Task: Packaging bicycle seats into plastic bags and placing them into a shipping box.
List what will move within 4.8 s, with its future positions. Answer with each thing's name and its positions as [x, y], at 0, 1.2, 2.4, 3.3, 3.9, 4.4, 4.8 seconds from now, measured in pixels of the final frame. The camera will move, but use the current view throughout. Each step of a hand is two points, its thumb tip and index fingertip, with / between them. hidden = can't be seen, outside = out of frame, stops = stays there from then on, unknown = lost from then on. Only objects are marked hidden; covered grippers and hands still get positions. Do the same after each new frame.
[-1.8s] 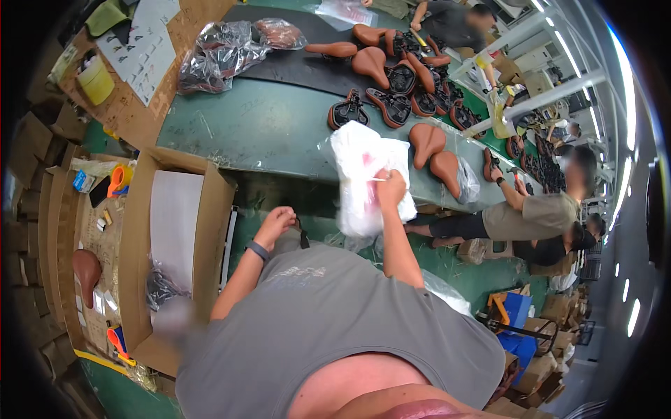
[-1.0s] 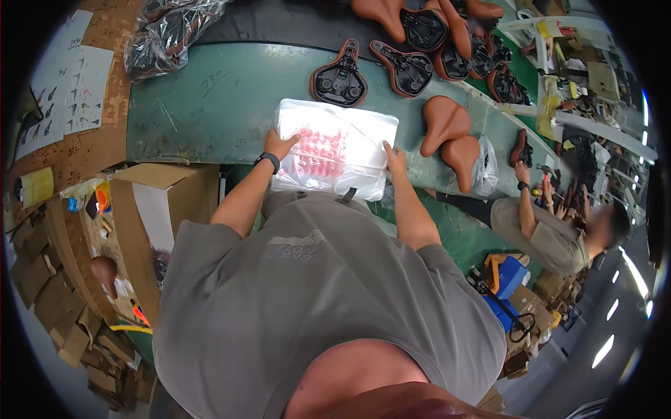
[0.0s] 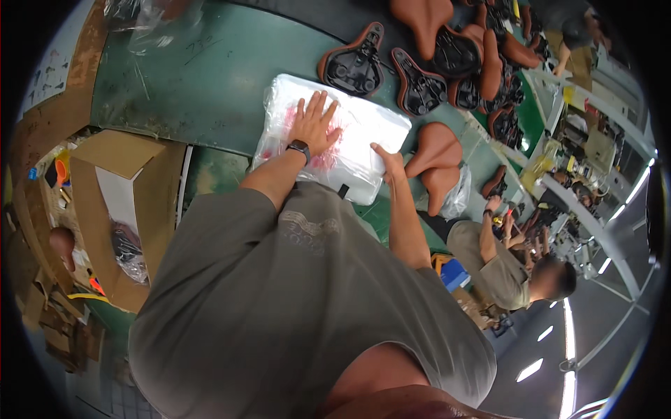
thick stack of red-printed plastic bags: [333, 138] [329, 133] [328, 152] [327, 148] [327, 142] [329, 161] [339, 167]
white binding strap: hidden [333, 150] [334, 167] [331, 159] [331, 151] [340, 162] [351, 166]
left hand: [339, 127]/[335, 99] [293, 94]/[274, 82] [303, 129]/[305, 108] [304, 127]/[309, 98] [304, 120]/[302, 100] [301, 155]/[289, 152] [308, 168]/[306, 140]
right hand: [373, 145]/[376, 142] [381, 127]/[391, 138] [359, 144]/[358, 121] [349, 141]/[355, 111] [327, 183]/[322, 182] [329, 200]/[334, 193] [338, 197]/[329, 194]

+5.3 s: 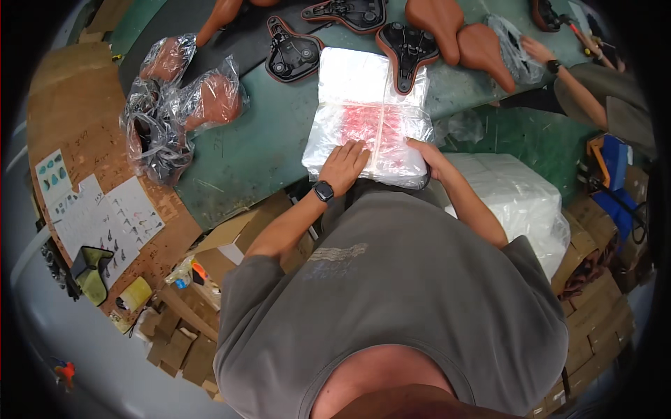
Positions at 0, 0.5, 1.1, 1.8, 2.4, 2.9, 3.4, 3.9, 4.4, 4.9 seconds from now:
thick stack of red-printed plastic bags: [369, 117] [365, 108] [367, 96] [367, 81] [369, 110] [361, 110] [366, 121] [342, 113] [330, 116] [321, 130]
white binding strap: [382, 106] [379, 105] hidden hidden [381, 109] [382, 115] [383, 120] [357, 121] [337, 128] [317, 130]
left hand: [357, 166]/[366, 150] [356, 158]/[365, 144] [360, 143]/[370, 122] [355, 125]/[367, 104] [361, 161]/[367, 143] [364, 177]/[360, 169] [369, 159]/[364, 157] [301, 132]/[290, 144] [291, 135]/[291, 130] [261, 173]/[255, 159]
right hand: [404, 141]/[399, 146] [389, 157]/[380, 136] [396, 145]/[389, 125] [387, 121]/[372, 112] [382, 162]/[373, 145] [381, 170]/[375, 142] [351, 76]/[368, 55] [370, 83]/[386, 81] [355, 86]/[359, 87] [391, 110]/[384, 90]

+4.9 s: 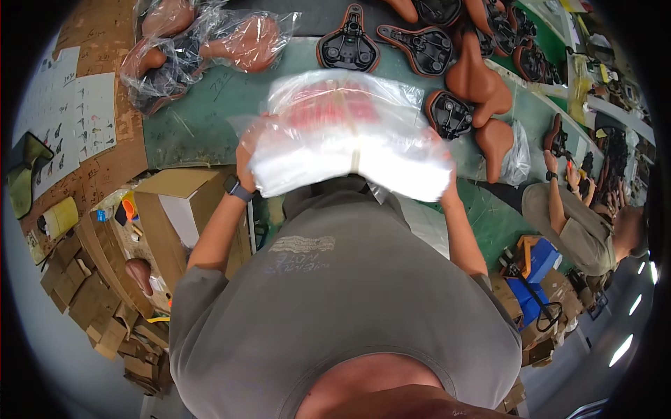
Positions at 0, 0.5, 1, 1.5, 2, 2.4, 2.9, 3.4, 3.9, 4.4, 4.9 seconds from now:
thick stack of red-printed plastic bags: [349, 136] [349, 127] [351, 119] [349, 123] [348, 120] [347, 118] [346, 113] [344, 114] [352, 114] stops
white binding strap: [352, 136] [346, 130] [346, 131] [346, 131] [346, 132] [345, 132] [343, 121] [356, 139] [369, 141] [401, 169] [376, 131]
left hand: [272, 144]/[274, 126] [344, 124]/[344, 104] [349, 113]/[345, 93] [347, 120]/[344, 99] [338, 135]/[334, 135] [332, 136]/[334, 138] [328, 129]/[328, 133] [327, 132]/[325, 133] [279, 111]/[288, 111] [326, 111]/[328, 95] [336, 101]/[331, 69]
right hand: [418, 157]/[423, 139] [353, 128]/[355, 106] [354, 118]/[357, 97] [354, 127]/[356, 103] [342, 142]/[353, 134] [344, 136]/[354, 140] [340, 126]/[354, 133] [356, 149]/[361, 166] [358, 122]/[365, 128] [407, 175]/[412, 170] [402, 113]/[420, 111]

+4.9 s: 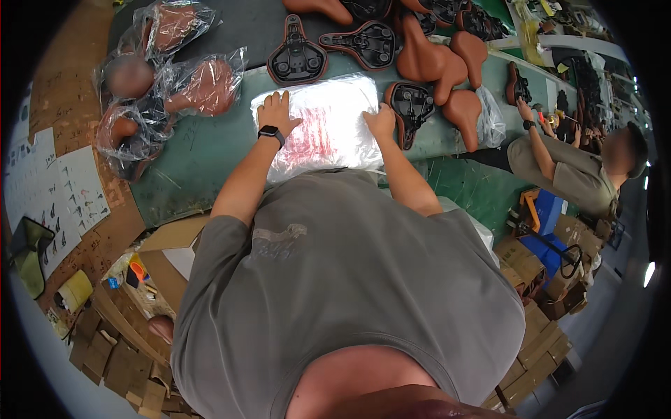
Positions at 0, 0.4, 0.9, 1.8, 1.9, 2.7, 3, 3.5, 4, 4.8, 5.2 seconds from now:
thick stack of red-printed plastic bags: [320, 126] [320, 125] [303, 115] [325, 127] [322, 126] [318, 127] [325, 122] [312, 52] outside outside outside
thin stack of red-printed plastic bags: hidden hidden [286, 146] [214, 163] [206, 166] stops
white binding strap: [345, 136] [309, 109] [256, 75] stops
left hand: [300, 118]/[286, 90] [298, 120]/[284, 93] [268, 150]/[236, 133] [185, 160]/[166, 164] [232, 142]/[217, 138] [275, 125]/[267, 124] [281, 121]/[277, 123] [265, 27]/[253, 31] [260, 20]/[242, 11] unknown
right hand: [365, 111]/[382, 104] [356, 114]/[368, 106] [310, 162]/[310, 156] [369, 113]/[391, 105] [362, 111]/[383, 107] [358, 121]/[356, 118] [369, 128]/[367, 117] [371, 55]/[367, 50] outside outside outside

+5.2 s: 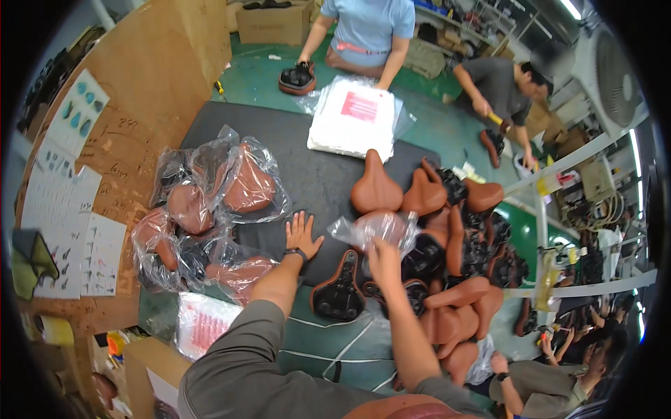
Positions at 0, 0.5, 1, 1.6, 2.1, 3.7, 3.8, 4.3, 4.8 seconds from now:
clear plastic bag: [372, 231] [347, 352] [279, 358] [241, 344] [240, 353] [307, 342] [307, 342] [322, 367] [300, 364]
brown bicycle seat with black underside: [417, 355] [417, 355] [417, 355] [417, 355] [417, 355] [410, 371] [410, 375] [364, 370] [334, 367]
left hand: [322, 236]/[310, 215] [340, 376]/[341, 348] [219, 379]/[224, 362] [187, 344]/[182, 335] [256, 384]/[256, 379] [335, 358]/[329, 351] [341, 357]/[334, 350] [332, 378]/[337, 375] [278, 374]/[291, 374]
right hand: [372, 245]/[370, 238] [364, 357]/[353, 342] [284, 382]/[284, 381] [266, 372]/[267, 365] [265, 375]/[266, 373] [401, 391]/[407, 386] [402, 391]/[405, 388] [363, 405]/[358, 389] [343, 418]/[334, 400]

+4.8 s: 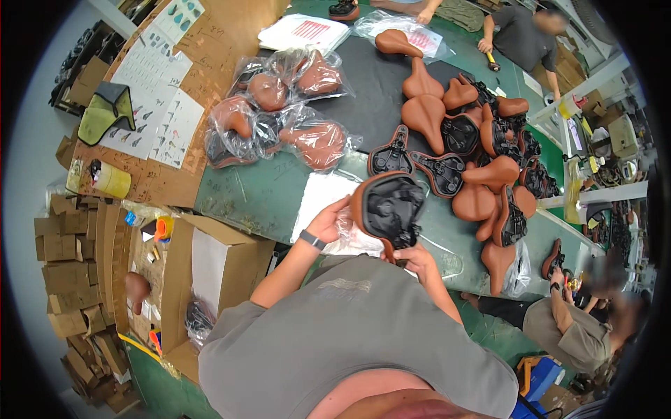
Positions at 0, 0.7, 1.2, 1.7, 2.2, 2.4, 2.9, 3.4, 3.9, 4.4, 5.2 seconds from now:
clear plastic bag: [354, 225] [284, 109] [251, 113] [251, 113] [251, 113] [251, 113] [251, 113] hidden hidden hidden hidden
brown bicycle seat with black underside: [389, 209] [305, 98] [256, 111] [256, 111] [256, 111] [256, 111] [256, 111] hidden hidden hidden hidden
brown bicycle seat with black underside: [440, 172] [442, 166] [429, 235] [426, 254] [392, 196] [418, 195] [365, 119] [255, 112] stops
clear plastic bag: hidden hidden [350, 221] [355, 218] [357, 230] [351, 217] [340, 125] [250, 114] stops
brown bicycle seat: [425, 118] [425, 118] [425, 118] [425, 118] [425, 118] [425, 118] [425, 118] [433, 139] [423, 230] [405, 219] hidden
left hand: [341, 195]/[353, 195] [292, 109]/[292, 109] [380, 226]/[375, 223] [378, 220]/[376, 222] [356, 221]/[363, 220] [315, 190]/[321, 190] [309, 106]/[309, 107] [386, 229]/[381, 226] [385, 239]/[387, 239] [355, 207]/[359, 208] [390, 203]/[388, 202]
right hand: [395, 254]/[387, 238] [433, 164]/[449, 154] [468, 237]/[455, 232] [426, 276]/[446, 259] [398, 234]/[386, 226] [409, 240]/[401, 222] [422, 149]/[432, 145] [439, 168]/[435, 169] [412, 265]/[415, 247] [413, 258]/[416, 231] [505, 204]/[516, 188]

